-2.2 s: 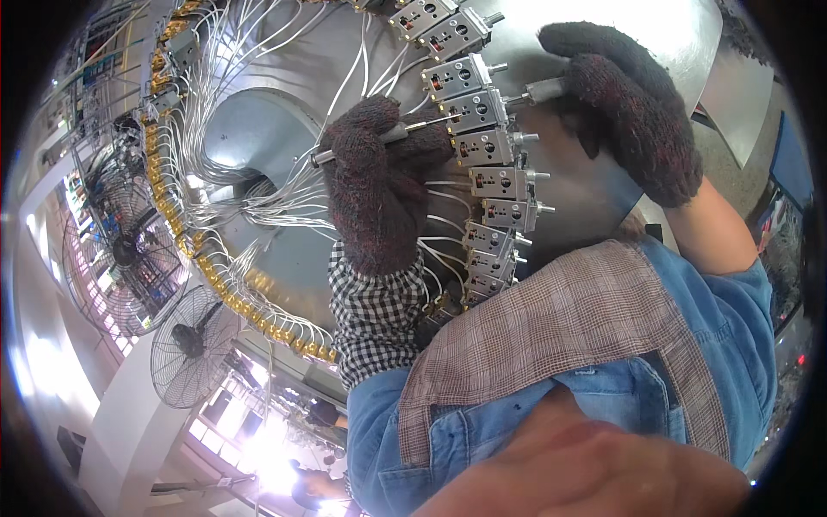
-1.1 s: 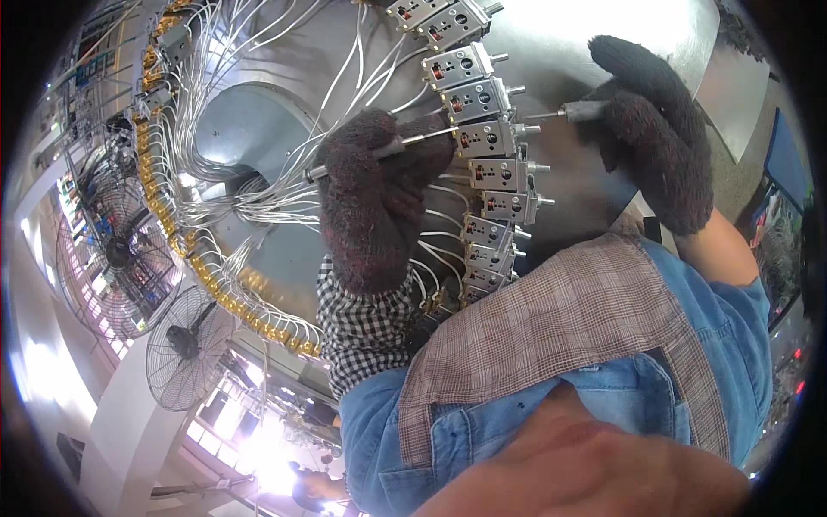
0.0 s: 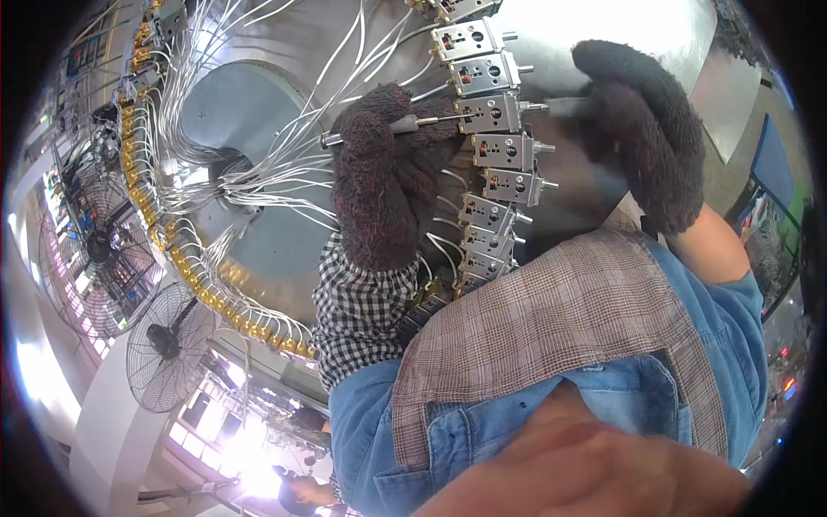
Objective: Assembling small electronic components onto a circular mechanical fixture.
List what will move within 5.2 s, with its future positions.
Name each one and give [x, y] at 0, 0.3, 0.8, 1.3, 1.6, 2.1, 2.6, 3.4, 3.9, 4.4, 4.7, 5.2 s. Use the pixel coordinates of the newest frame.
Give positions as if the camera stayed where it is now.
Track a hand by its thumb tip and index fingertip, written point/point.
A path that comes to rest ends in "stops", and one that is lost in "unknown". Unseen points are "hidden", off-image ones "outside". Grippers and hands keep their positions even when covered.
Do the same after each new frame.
slim screwdriver with grey grip and metal end cap: [398, 127] [394, 127] [402, 129] [394, 133] [397, 130] [399, 132] [396, 129] [399, 164] [408, 156] [397, 148] [398, 145] [399, 141]
grey-handled screwdriver: [569, 106] [559, 103] [566, 105] [566, 115] [571, 111] [569, 112] [574, 110] [587, 146] [576, 148] [569, 138] stops
left hand: [357, 109]/[421, 96] [361, 115]/[404, 97] [373, 117]/[411, 106] [360, 125]/[398, 104] [364, 123]/[403, 103] [374, 124]/[419, 102] [360, 126]/[408, 96] [367, 159]/[416, 134] [368, 149]/[423, 123] [356, 145]/[405, 112] [364, 143]/[408, 115] [370, 137]/[410, 109]
right hand: [620, 91]/[596, 47] [601, 86]/[573, 64] [612, 77]/[574, 57] [608, 110]/[586, 57] [614, 99]/[595, 55] [615, 97]/[593, 62] [621, 89]/[591, 56] [618, 145]/[601, 100] [603, 157]/[604, 107] [615, 137]/[590, 101] [597, 129]/[579, 88] [610, 114]/[585, 82]

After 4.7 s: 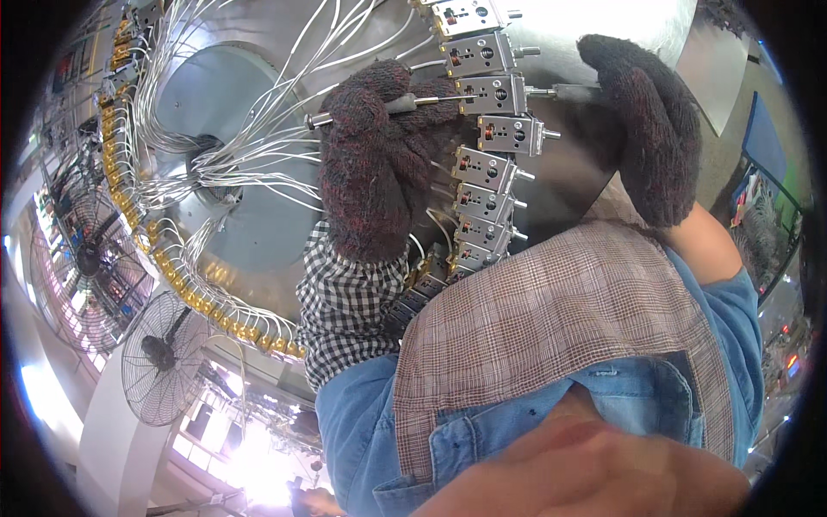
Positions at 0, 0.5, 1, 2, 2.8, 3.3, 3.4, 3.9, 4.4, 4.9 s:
slim screwdriver with grey grip and metal end cap: [395, 105] [397, 100] [393, 101] [392, 99] [410, 132] [409, 130] [408, 130] [405, 119] [403, 121] [412, 117]
grey-handled screwdriver: [578, 93] [578, 92] [579, 96] [579, 95] [586, 135] [588, 132] [585, 132] [578, 123] stops
left hand: [357, 100]/[405, 76] [364, 93]/[408, 68] [356, 91]/[401, 67] [348, 97]/[399, 73] [367, 128]/[413, 105] [364, 128]/[414, 100] [356, 130]/[407, 97] [358, 114]/[408, 87] [365, 114]/[409, 91] [383, 112]/[411, 87]
right hand: [611, 87]/[588, 47] [623, 71]/[593, 43] [621, 99]/[608, 43] [617, 85]/[601, 46] [624, 133]/[603, 86] [629, 127]/[602, 87] [630, 133]/[607, 89] [619, 133]/[603, 90] [612, 125]/[603, 78] [605, 129]/[597, 85]

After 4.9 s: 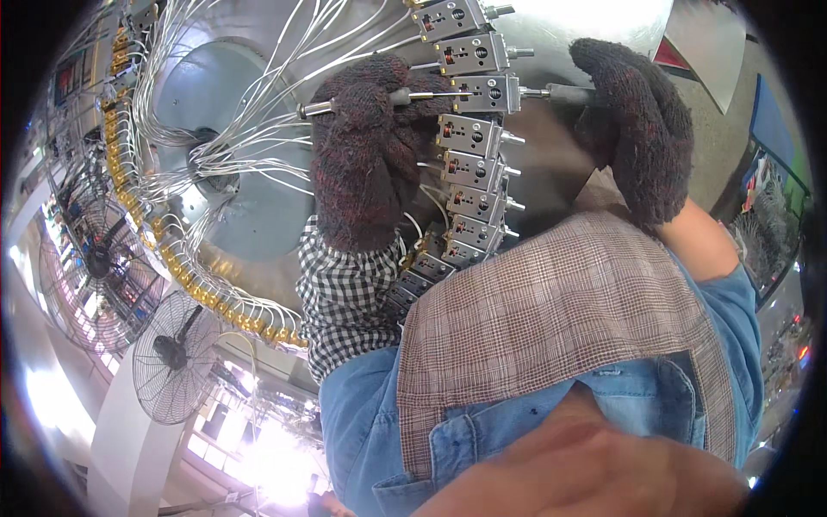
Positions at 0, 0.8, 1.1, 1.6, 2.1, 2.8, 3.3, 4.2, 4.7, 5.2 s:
slim screwdriver with grey grip and metal end cap: [395, 97] [392, 97] [394, 96] [393, 95] [397, 96] [372, 109] [383, 126] [376, 116] [372, 113] [367, 111]
grey-handled screwdriver: [571, 94] [574, 99] [575, 99] [577, 97] [572, 94] [583, 97] [564, 129] [549, 140] [551, 137] [539, 126]
left hand: [363, 92]/[394, 69] [359, 94]/[389, 70] [361, 89]/[393, 70] [356, 86]/[389, 69] [363, 89]/[399, 71] [318, 108]/[353, 74] [335, 131]/[366, 93] [332, 114]/[367, 81] [331, 109]/[362, 79] [325, 108]/[362, 81]
right hand: [599, 101]/[584, 54] [617, 99]/[596, 54] [620, 99]/[600, 55] [618, 103]/[597, 52] [605, 97]/[584, 56] [611, 95]/[610, 42] [604, 135]/[590, 82] [582, 162]/[582, 115] [574, 153]/[570, 103] [589, 128]/[566, 92]

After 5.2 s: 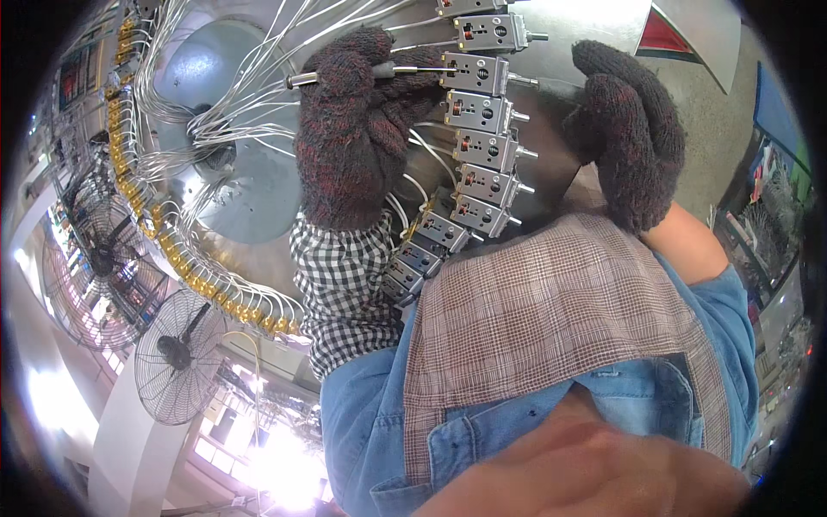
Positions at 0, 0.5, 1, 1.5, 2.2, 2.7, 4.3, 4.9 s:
slim screwdriver with grey grip and metal end cap: [379, 71] [395, 63] [390, 60] [386, 61] [388, 61] [400, 60] outside outside
grey-handled screwdriver: [563, 89] [575, 81] [578, 83] [574, 81] [579, 87] [579, 78] outside outside
ring of metal thermostats with bundled white leads: [229, 128] [229, 128] [229, 128] [229, 128] [229, 128] [229, 128] [210, 82] [183, 69]
left hand: [333, 65]/[373, 43] [364, 52]/[390, 34] [347, 49]/[388, 30] [343, 53]/[387, 32] [351, 54]/[387, 32] [361, 52]/[391, 32] outside outside
right hand: [616, 89]/[588, 56] [619, 70]/[590, 48] [619, 83]/[606, 34] [623, 88]/[606, 37] [616, 95]/[601, 43] [615, 80]/[593, 46] outside outside

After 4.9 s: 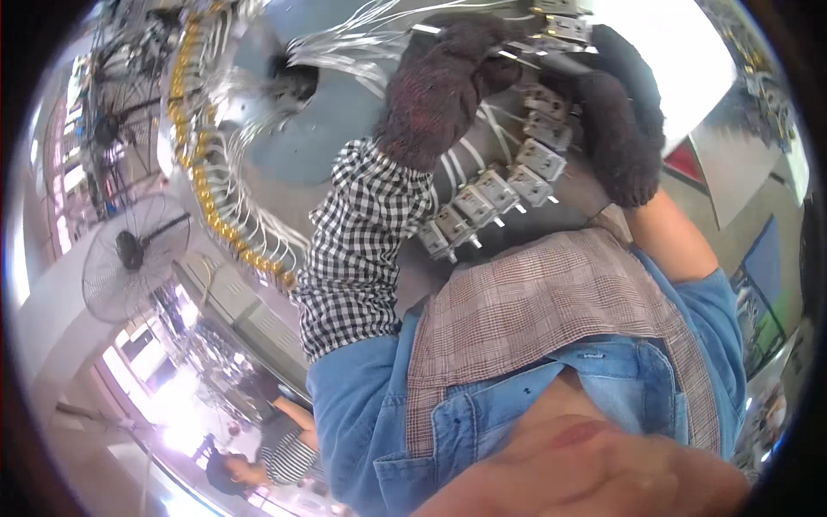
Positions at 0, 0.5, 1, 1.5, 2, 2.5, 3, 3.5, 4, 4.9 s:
slim screwdriver with grey grip and metal end cap: [481, 48] [235, 159] [246, 117] [239, 125] outside outside outside outside stops
grey-handled screwdriver: [569, 62] [541, 51] outside outside outside outside outside outside stops
ring of metal thermostats with bundled white leads: [317, 58] [302, 52] [287, 65] [273, 67] [266, 36] [276, 31] stops
left hand: [486, 46]/[500, 22] [255, 166]/[256, 153] [269, 120]/[267, 118] [262, 128]/[272, 119] outside outside outside outside outside outside
right hand: [596, 80]/[594, 34] [570, 66]/[557, 36] outside outside outside unknown

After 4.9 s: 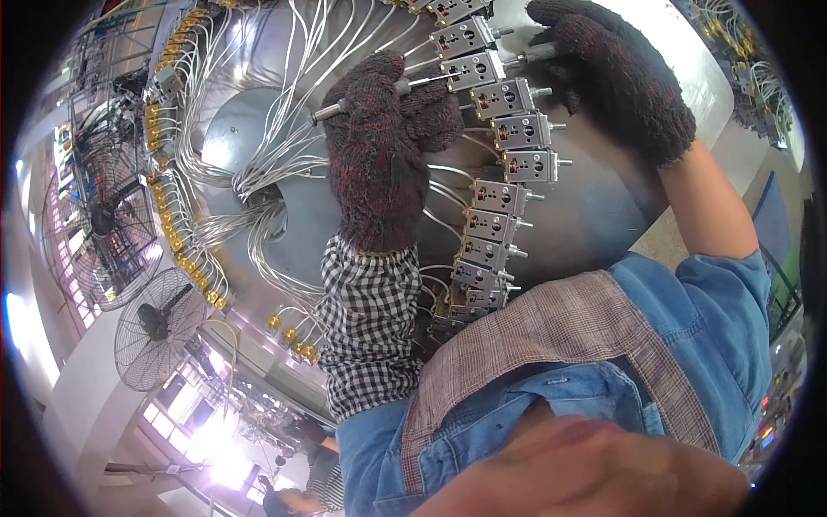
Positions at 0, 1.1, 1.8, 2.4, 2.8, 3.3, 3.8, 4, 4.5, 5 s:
slim screwdriver with grey grip and metal end cap: [395, 89] [390, 92] [396, 91] [388, 92] [418, 119] [417, 115] [417, 114] [416, 114] [422, 111] [423, 123]
grey-handled screwdriver: [541, 52] [542, 56] [545, 56] [542, 54] [592, 82] [575, 80] [571, 80] [570, 79] [576, 80] [602, 100]
left hand: [368, 80]/[397, 62] [358, 87]/[387, 66] [366, 85]/[392, 62] [359, 91]/[388, 66] [391, 119]/[419, 93] [388, 112]/[411, 83] [390, 115]/[415, 83] [389, 114]/[413, 84] [391, 117]/[425, 87] [395, 125]/[421, 98]
right hand: [582, 20]/[541, 10] [572, 21]/[546, 15] [590, 35]/[536, 35] [577, 19]/[552, 0] [619, 68]/[607, 37] [603, 31]/[593, 19] [616, 79]/[591, 31] [591, 81]/[586, 28] [582, 73]/[579, 30] [609, 122]/[605, 85]

